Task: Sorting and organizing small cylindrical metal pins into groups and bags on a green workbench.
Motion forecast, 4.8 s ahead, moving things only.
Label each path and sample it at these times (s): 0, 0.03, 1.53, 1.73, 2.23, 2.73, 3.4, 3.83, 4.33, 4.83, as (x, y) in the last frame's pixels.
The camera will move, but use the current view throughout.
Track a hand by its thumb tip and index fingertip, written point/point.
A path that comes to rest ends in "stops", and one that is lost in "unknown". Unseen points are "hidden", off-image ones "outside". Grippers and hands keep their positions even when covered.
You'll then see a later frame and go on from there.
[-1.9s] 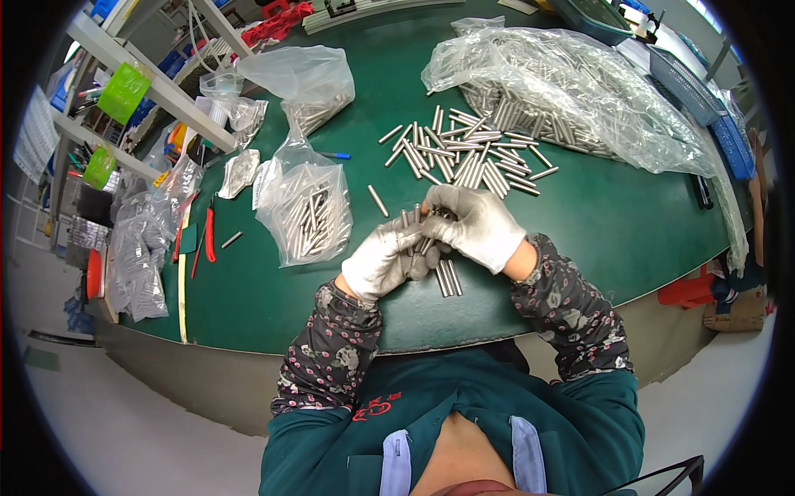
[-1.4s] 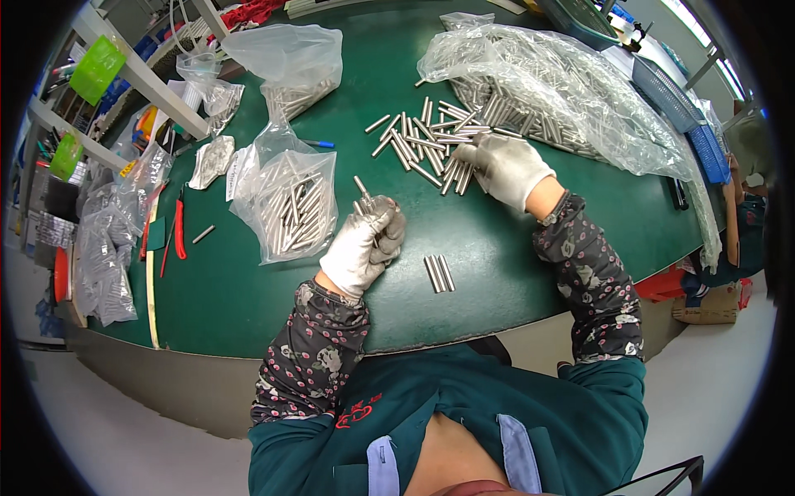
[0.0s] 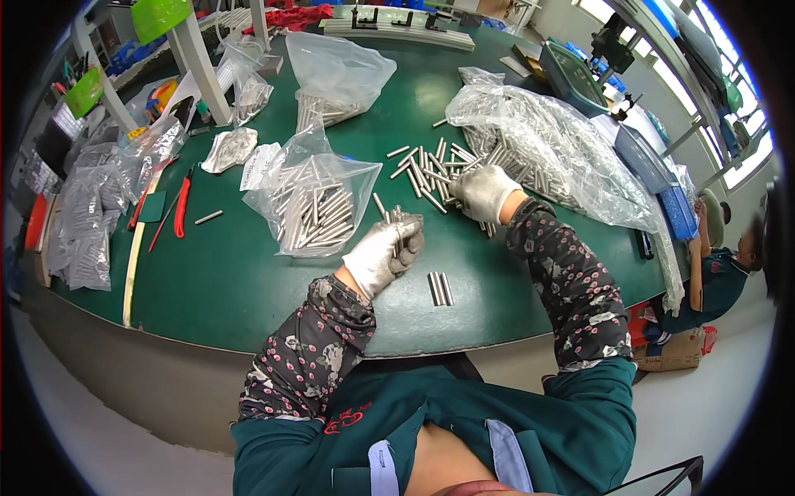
bunch of metal pins: (395, 223) (394, 224) (415, 224) (413, 223) (409, 225) (406, 228) (394, 226) (390, 259) (392, 241) (398, 230)
bunch of metal pins: (456, 198) (456, 198) (453, 226) (449, 227) (438, 229) (450, 230) (474, 209) (456, 217) (452, 220) (445, 228)
steel pin: hidden hidden hidden hidden hidden hidden (426, 225) (419, 273) stops
left hand: (415, 222)/(412, 235) (415, 223)/(411, 235) (430, 226)/(434, 237) (428, 225)/(433, 234) (433, 228)/(432, 220) (421, 239)/(417, 213) (408, 240)/(410, 219) (397, 279)/(405, 258) (401, 258)/(401, 239) (416, 245)/(416, 220)
right hand: (470, 201)/(465, 195) (469, 199)/(464, 192) (456, 209)/(447, 213) (450, 213)/(442, 217) (444, 215)/(438, 220) (426, 226)/(436, 217) (450, 210)/(453, 207) (436, 223)/(444, 212) (432, 226)/(442, 213) (422, 236)/(430, 226)

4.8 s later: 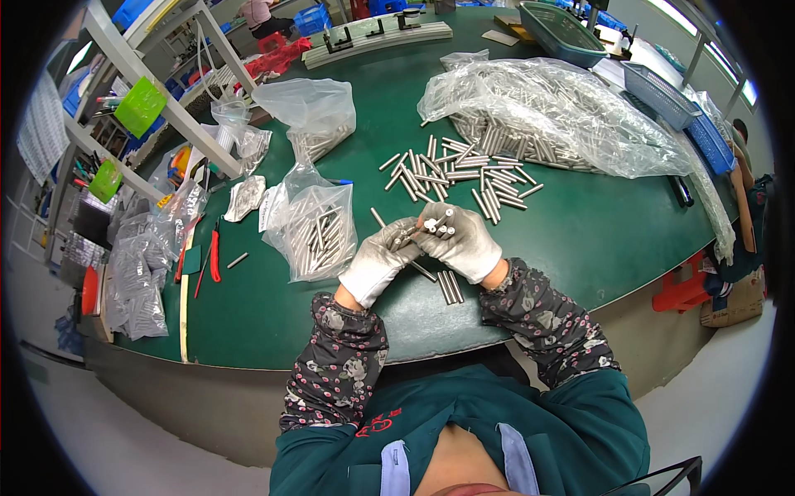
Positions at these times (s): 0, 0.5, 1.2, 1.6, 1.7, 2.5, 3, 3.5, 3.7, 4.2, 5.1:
clear zip bag of metal pins: (312, 231) (312, 231) (312, 231) (312, 231) (312, 231) (302, 226) (312, 226) (288, 194) stops
left hand: (420, 248)/(418, 222) (415, 238)/(416, 248) (412, 235)/(421, 245) (425, 245)/(424, 253) (408, 252)/(409, 250) (321, 262)/(294, 243) (282, 233)/(285, 231) (216, 233)/(215, 223) (284, 267)/(273, 251) (383, 165)/(384, 157) (406, 166)/(390, 165)
right hand: (417, 239)/(424, 227) (428, 213)/(419, 225) (427, 215)/(422, 230) (426, 217)/(423, 221) (418, 209)/(416, 214) (325, 248)/(325, 241) (326, 229)/(332, 212) (417, 126)/(414, 125) (469, 158)/(467, 157) (517, 199)/(514, 196) (525, 202)/(523, 199)

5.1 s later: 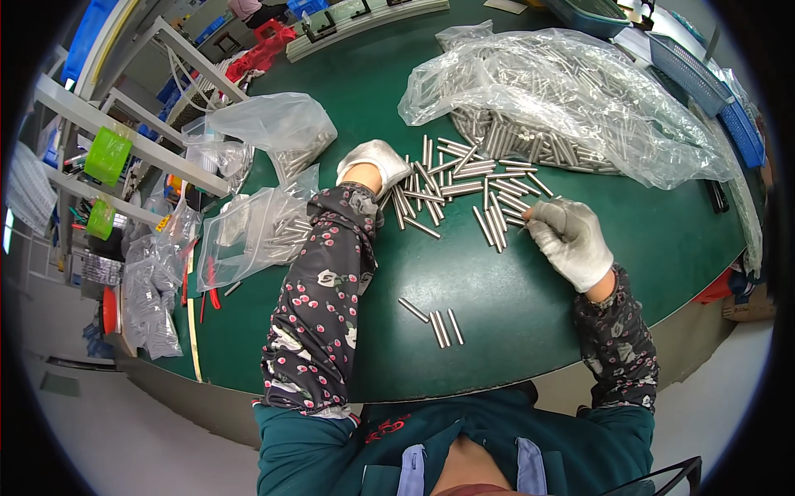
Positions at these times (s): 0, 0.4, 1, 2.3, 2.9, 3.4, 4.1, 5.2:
bunch of metal pins: hidden hidden (428, 213) (500, 220) (481, 237) (493, 243) (496, 237) (454, 223)
left hand: (399, 170)/(382, 167) (401, 167)/(389, 167) (418, 227)/(414, 211) (427, 234)/(430, 216) (434, 216)/(442, 203) (378, 179)/(371, 175) (396, 197)/(384, 197) (412, 231)/(405, 226)
right hand: (534, 223)/(533, 218) (531, 223)/(530, 219) (425, 234)/(425, 208) (487, 192)/(481, 191) (465, 210)/(463, 219) (480, 191)/(468, 204) (476, 199)/(476, 205) (430, 243)/(428, 221)

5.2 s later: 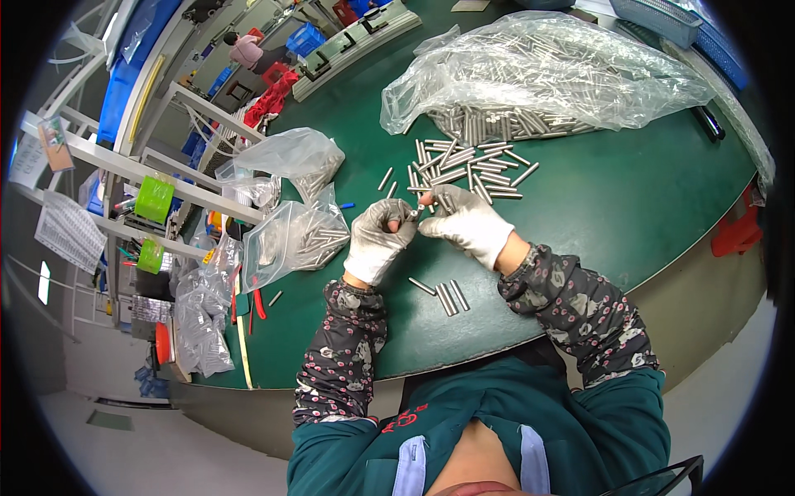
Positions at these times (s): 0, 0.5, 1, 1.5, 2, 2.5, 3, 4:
bunch of metal pins: (442, 206) (470, 208) (478, 198) (486, 200) (477, 207) (466, 222) (501, 185) (497, 169)
left hand: (413, 221)/(405, 218) (399, 191)/(396, 190) (423, 163)/(423, 158) (413, 194)/(414, 178) (418, 197)/(417, 181) (440, 201)/(436, 182) (413, 205)/(427, 192) (474, 150)/(467, 136)
right hand: (423, 225)/(422, 209) (458, 178)/(459, 192) (472, 162)/(461, 180) (467, 169)/(472, 171) (456, 177)/(462, 188) (444, 194)/(435, 193) (492, 154)/(493, 152) (503, 127)/(493, 138)

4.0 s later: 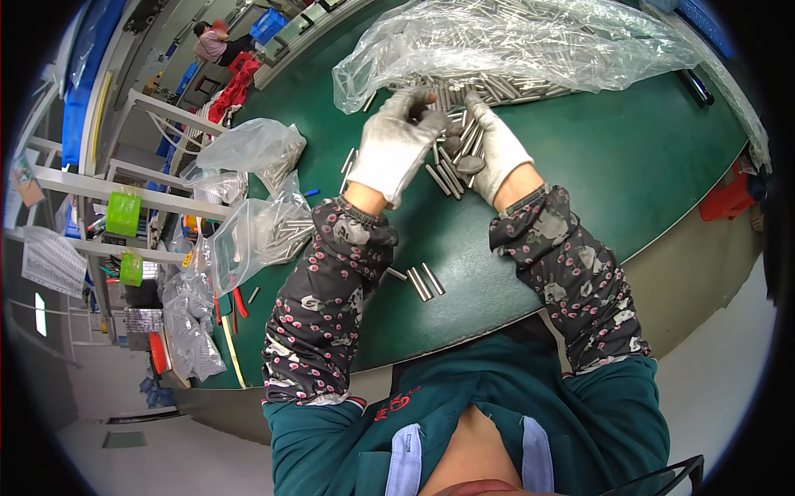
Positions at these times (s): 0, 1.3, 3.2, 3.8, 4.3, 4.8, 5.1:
clear zip bag of metal pins: (261, 238) (261, 238) (270, 254) (260, 244) stops
bunch of metal pins: (467, 140) (431, 181) hidden hidden hidden hidden hidden
left hand: (440, 122)/(431, 108) (431, 183)/(426, 192) (249, 259)/(246, 261) (213, 272)/(203, 268) (345, 227)/(337, 211) (374, 228)/(365, 216) (372, 228)/(363, 216)
right hand: (470, 95)/(460, 108) (440, 191)/(450, 189) (261, 247)/(261, 241) (224, 225)/(221, 211) (475, 156)/(478, 149) (453, 153)/(458, 146) (452, 159)/(450, 152)

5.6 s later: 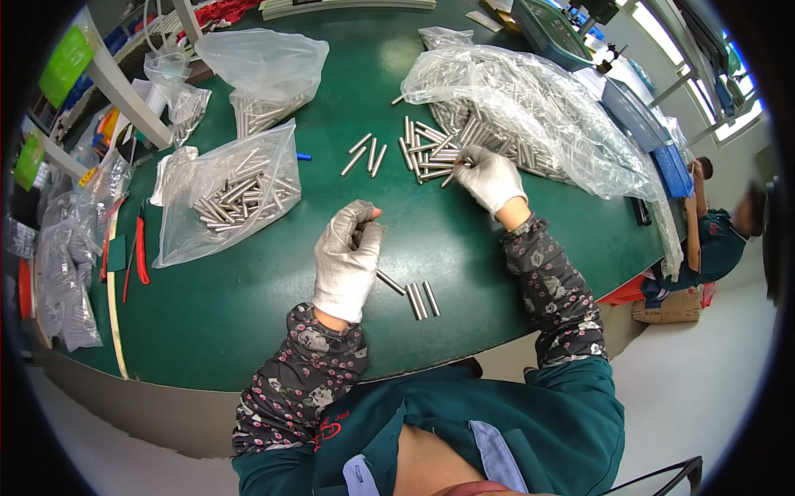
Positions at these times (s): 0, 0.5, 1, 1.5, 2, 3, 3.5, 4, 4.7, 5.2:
bunch of metal pins: (466, 162) (428, 173) (398, 215) (391, 219) (364, 220) (360, 249) (357, 243) (360, 238) (363, 245) (361, 247)
small bunch of metal pins: hidden hidden hidden hidden hidden (383, 157) (381, 150) (394, 168) (343, 126) (334, 160)
left hand: (376, 228)/(371, 210) (378, 228)/(374, 209) (391, 226)/(409, 215) (395, 222)/(401, 208) (349, 207)/(362, 199) (350, 212)/(361, 210) (356, 213)/(368, 210) (354, 207)/(366, 204) (355, 208)/(365, 209) (346, 205)/(357, 208)
right hand: (460, 166)/(459, 160) (444, 176)/(435, 168) (419, 246)/(401, 236) (427, 246)/(410, 235) (404, 229)/(403, 215) (399, 153)/(399, 153) (381, 164)/(402, 157) (392, 179)/(386, 171) (353, 133)/(345, 125) (348, 160)/(344, 157)

